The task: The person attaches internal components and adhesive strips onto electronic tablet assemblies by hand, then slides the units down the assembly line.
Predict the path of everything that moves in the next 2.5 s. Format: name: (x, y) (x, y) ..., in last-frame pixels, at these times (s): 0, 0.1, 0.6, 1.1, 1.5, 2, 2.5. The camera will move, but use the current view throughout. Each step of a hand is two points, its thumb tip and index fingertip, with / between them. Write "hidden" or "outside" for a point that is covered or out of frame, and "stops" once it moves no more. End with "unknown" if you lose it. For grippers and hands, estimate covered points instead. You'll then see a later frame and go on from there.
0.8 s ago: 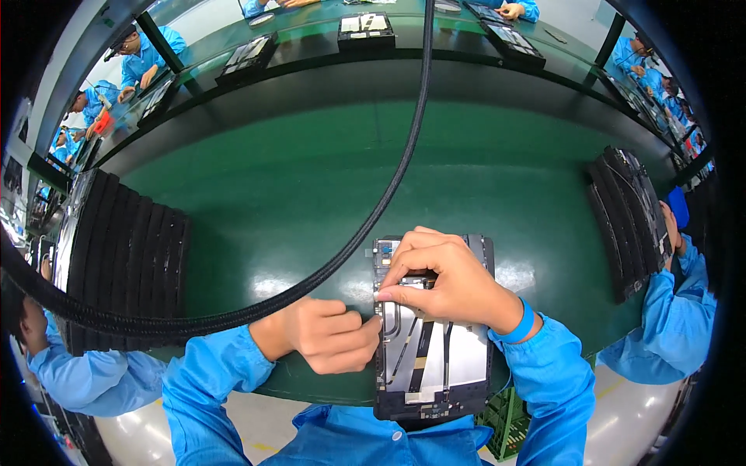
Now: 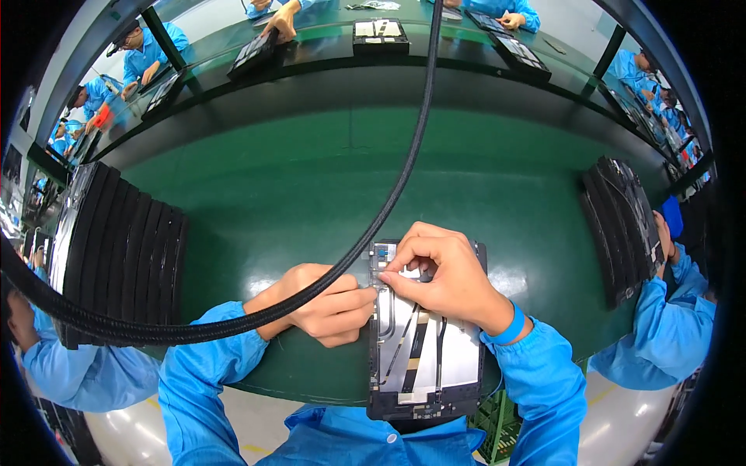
open black tablet assembly with silver interior: (425, 331) (424, 331) (421, 330) (426, 330) (437, 340) (397, 143) (347, 98)
open black tablet assembly with loose wire: (632, 216) (632, 216) (632, 216) (632, 216) (632, 216) (632, 216) (623, 189)
left hand: (353, 317)/(365, 303) (352, 318)/(365, 301) (355, 314)/(369, 298) (349, 312)/(366, 298) (380, 407)/(414, 399) (382, 213)/(416, 205) (368, 215)/(391, 196)
right hand: (386, 278)/(392, 272) (388, 278)/(395, 273) (388, 280)/(395, 273) (386, 278)/(393, 270) (424, 229)/(427, 198) (619, 245)/(647, 194) (605, 245)/(645, 185)

